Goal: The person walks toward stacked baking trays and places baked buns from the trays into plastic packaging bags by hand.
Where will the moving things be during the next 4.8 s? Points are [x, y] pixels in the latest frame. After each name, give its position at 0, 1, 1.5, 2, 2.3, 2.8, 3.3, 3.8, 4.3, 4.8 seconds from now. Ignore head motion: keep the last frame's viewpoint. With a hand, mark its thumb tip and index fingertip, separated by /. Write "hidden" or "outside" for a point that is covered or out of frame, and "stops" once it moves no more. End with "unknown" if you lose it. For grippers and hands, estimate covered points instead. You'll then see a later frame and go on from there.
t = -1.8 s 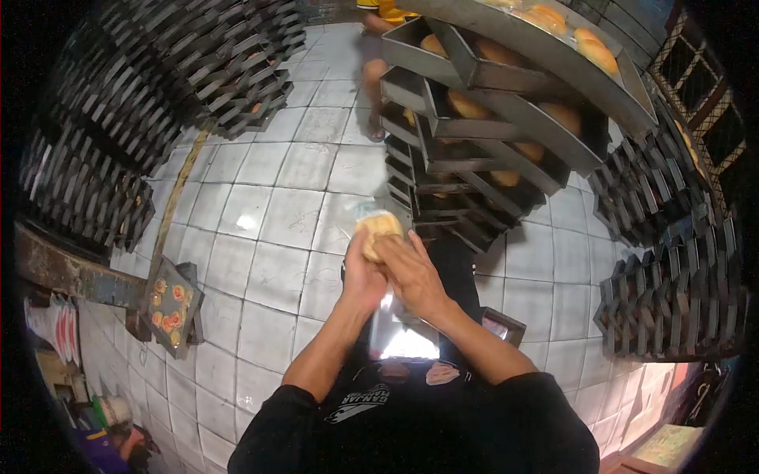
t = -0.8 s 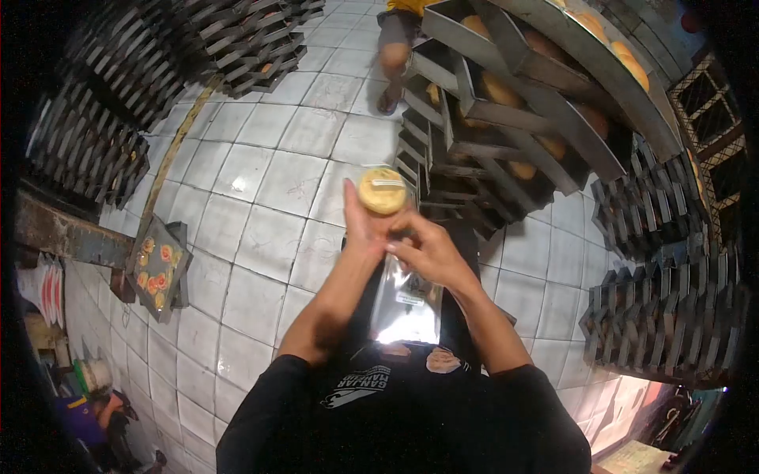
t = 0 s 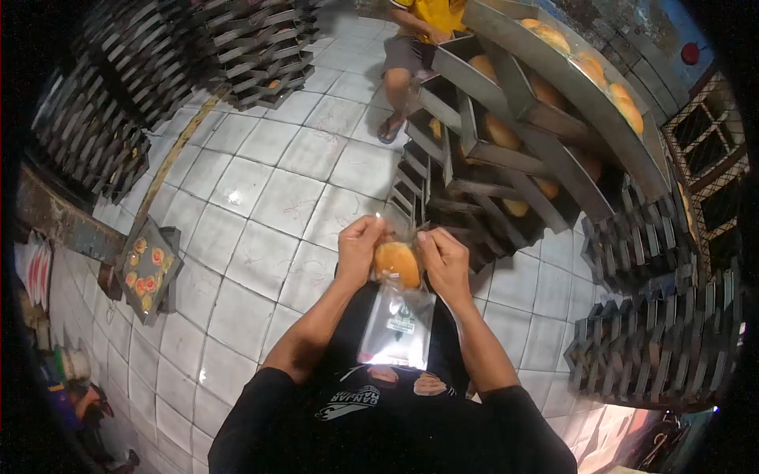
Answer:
golden baked bun: [397, 263] [631, 113] [633, 143] stops
golden baked bun: [629, 115] [629, 115] [629, 115] [627, 115] [649, 66] [424, 255] [398, 221] [362, 218] [385, 233] [385, 260]
clear plastic bag: [397, 255] [636, 118] [634, 141] stops
clear plastic bag: hidden hidden [409, 306] [401, 252] [385, 214] [407, 228] [391, 216] [361, 219] [385, 236] [384, 259]
left hand: [380, 217]/[388, 225] [406, 302]/[411, 274] [405, 307]/[404, 313] [390, 268]/[394, 275] [378, 226]/[390, 227] [406, 224]/[426, 233] [383, 221]/[400, 215] [340, 209]/[371, 203] [350, 220]/[381, 216] [363, 232]/[382, 233]
right hand: [423, 234]/[423, 240] [655, 210]/[675, 200] [519, 258]/[525, 236] [625, 100]/[634, 102] [640, 79]/[645, 67] [429, 281]/[434, 256] [405, 256]/[401, 231] [384, 320]/[394, 319] [381, 287]/[384, 274] [405, 260]/[408, 249]

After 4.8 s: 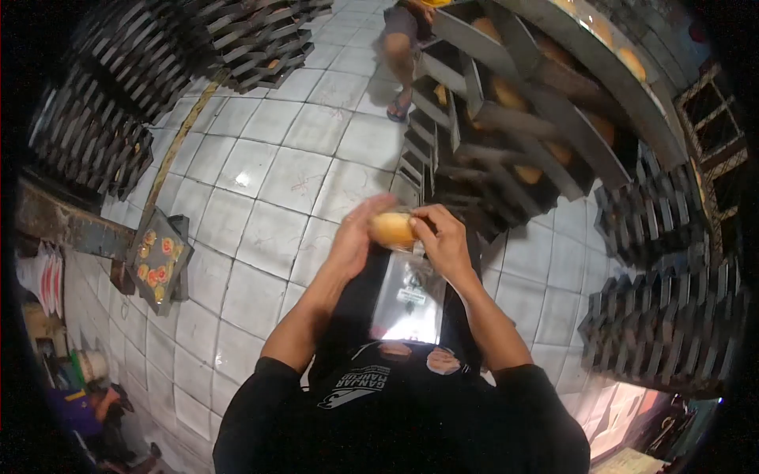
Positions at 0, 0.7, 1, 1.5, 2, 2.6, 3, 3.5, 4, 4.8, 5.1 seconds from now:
golden baked bun: [394, 230] [389, 229] [441, 212] [641, 78] stops
golden baked bun: [599, 34] [599, 34] [599, 34] [599, 34] [599, 34] [595, 20] [482, 131] [395, 217] [395, 183] [391, 194] [367, 187]
clear plastic bag: [394, 230] [389, 230] [438, 211] [641, 78] stops
clear plastic bag: hidden hidden hidden hidden [409, 209] [409, 209] [386, 178] [394, 198] [395, 184] [394, 199] [370, 191]
left hand: [368, 202]/[389, 202] [356, 226]/[363, 235] [405, 195]/[411, 195] [399, 290]/[410, 277] [404, 228]/[408, 240] [399, 219]/[407, 219] [368, 165]/[377, 168] [386, 195]/[408, 196] [364, 178]/[401, 169] [351, 193]/[388, 177] [332, 184]/[365, 167]
right hand: [414, 228]/[416, 217] [417, 238]/[421, 256] [458, 229]/[480, 197] [484, 274]/[492, 240] outside [584, 10]/[592, 18] [476, 157]/[494, 107] [406, 254]/[404, 225] [420, 233]/[419, 217] [413, 229]/[416, 220] [420, 260]/[429, 258]

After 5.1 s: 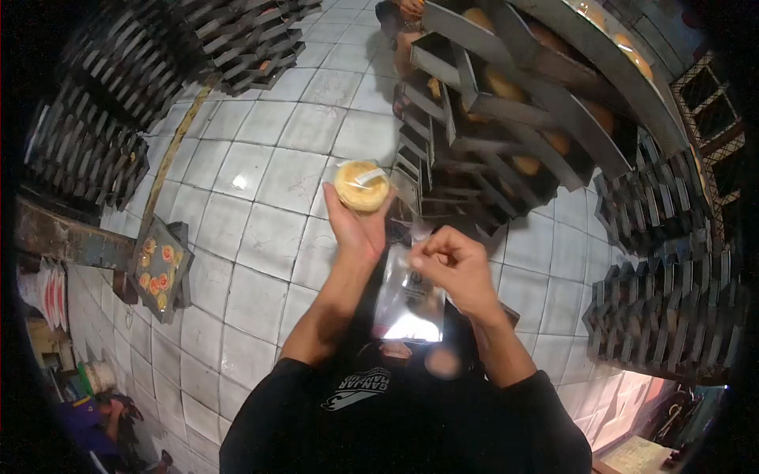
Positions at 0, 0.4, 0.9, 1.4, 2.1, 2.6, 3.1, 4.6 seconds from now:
golden baked bun: [362, 186] [374, 187] [363, 187] [396, 229] [392, 236] [628, 31] [608, 44] [608, 44]
golden baked bun: [626, 46] [626, 46] [626, 46] [626, 46] [626, 46] [626, 46] [626, 46] [618, 190]
clear plastic bag: [366, 190] [374, 190] [364, 192] [398, 226] [393, 236] [625, 27] [608, 44] [608, 44]
clear plastic bag: hidden hidden hidden hidden hidden hidden [456, 306] [406, 181]
left hand: [326, 185]/[359, 165] [336, 183]/[375, 167] [332, 178]/[365, 166] [379, 194]/[391, 199] [363, 231]/[367, 237] [424, 229]/[419, 201] [410, 295]/[413, 290] [383, 176]/[394, 180]
right hand: [418, 260]/[427, 258] [420, 267]/[425, 261] [434, 252]/[440, 229] [416, 212]/[417, 208] [419, 244]/[415, 254] [668, 109]/[683, 99] [452, 295]/[454, 282] [652, 225]/[666, 168]

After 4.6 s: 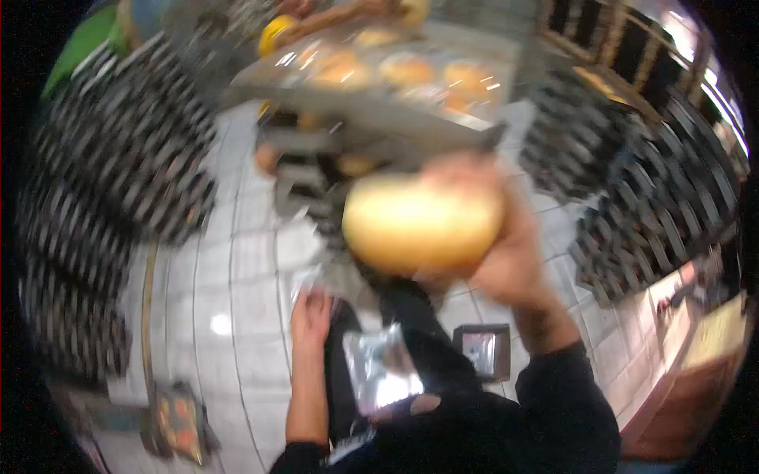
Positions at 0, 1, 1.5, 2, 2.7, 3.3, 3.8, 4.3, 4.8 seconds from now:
golden baked bun: [423, 223] [313, 294] [323, 295] [312, 298] [351, 324] [367, 296] [465, 47] stops
clear plastic bag: [311, 288] [319, 286] [329, 294] [319, 298] [352, 315] [367, 296] [465, 47] stops
clear plastic bag: hidden hidden hidden hidden hidden hidden hidden [315, 307] [350, 297]
left hand: [303, 286]/[315, 284] [288, 303]/[310, 283] [283, 307]/[305, 289] [278, 308]/[297, 290] [292, 305]/[303, 307] [311, 311]/[316, 305] [361, 365]/[360, 351] [320, 321]/[329, 327] [278, 340]/[262, 333]
right hand: [425, 254]/[421, 189] [330, 332]/[321, 324] [329, 356]/[337, 353] [353, 380]/[362, 374] [327, 292]/[338, 299] [352, 319]/[353, 294] [389, 330]/[384, 310] [397, 310]/[395, 285] [375, 307]/[370, 307]

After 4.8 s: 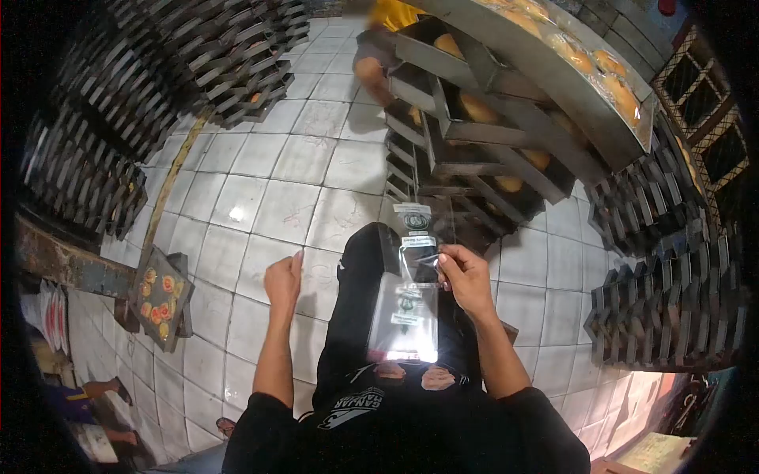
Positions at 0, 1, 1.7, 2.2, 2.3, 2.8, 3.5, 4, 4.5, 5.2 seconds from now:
golden baked bun: hidden [510, 69] [403, 247] [380, 227] [374, 218] [383, 213] [383, 257] [386, 268] [390, 255] [507, 51]
clear plastic bag: [420, 237] [385, 228] [386, 198] [380, 219] [375, 216] [383, 216] [383, 257] [386, 257] [389, 255] [513, 53]
left hand: [315, 251]/[299, 237] [375, 241]/[380, 251] [374, 194]/[386, 199] [375, 237]/[388, 227] [369, 231]/[381, 218] [348, 201]/[377, 195] [347, 234]/[374, 229] [365, 224]/[371, 233] [360, 256]/[366, 261] [398, 310]/[410, 297]
right hand: [441, 258]/[435, 256] [511, 34]/[521, 43] [422, 252]/[419, 230] [387, 261]/[380, 233] [390, 256]/[380, 227] [380, 318]/[389, 311] [393, 280]/[396, 260] [404, 232]/[409, 238] [407, 271]/[407, 269] [430, 299]/[432, 278]

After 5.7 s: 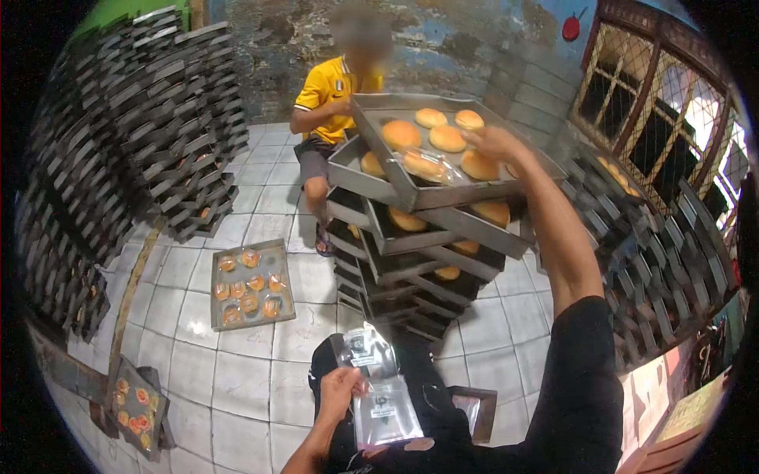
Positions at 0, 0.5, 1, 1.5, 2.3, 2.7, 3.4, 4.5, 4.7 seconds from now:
golden baked bun: [479, 165] [487, 146] [370, 349] [334, 332] [313, 343] [312, 347] [352, 373] [497, 155] [497, 155]
clear plastic bag: [366, 351] [341, 317] [353, 330] [336, 331] [316, 348] [315, 350] [348, 361] [497, 155] [497, 155]
left hand: [355, 369]/[361, 377] [330, 330]/[338, 329] [347, 329]/[367, 329] [323, 338]/[336, 324] [288, 342]/[310, 328] [291, 344]/[312, 331] [321, 341]/[330, 350] [369, 404]/[371, 393] [382, 411]/[383, 402]
right hand: [464, 138]/[476, 138] [477, 176]/[476, 154] [382, 363]/[378, 349] [352, 358]/[340, 339] [368, 427]/[368, 422] [370, 410]/[377, 404] [360, 337]/[372, 346] [424, 369]/[424, 341] [404, 400]/[405, 390]

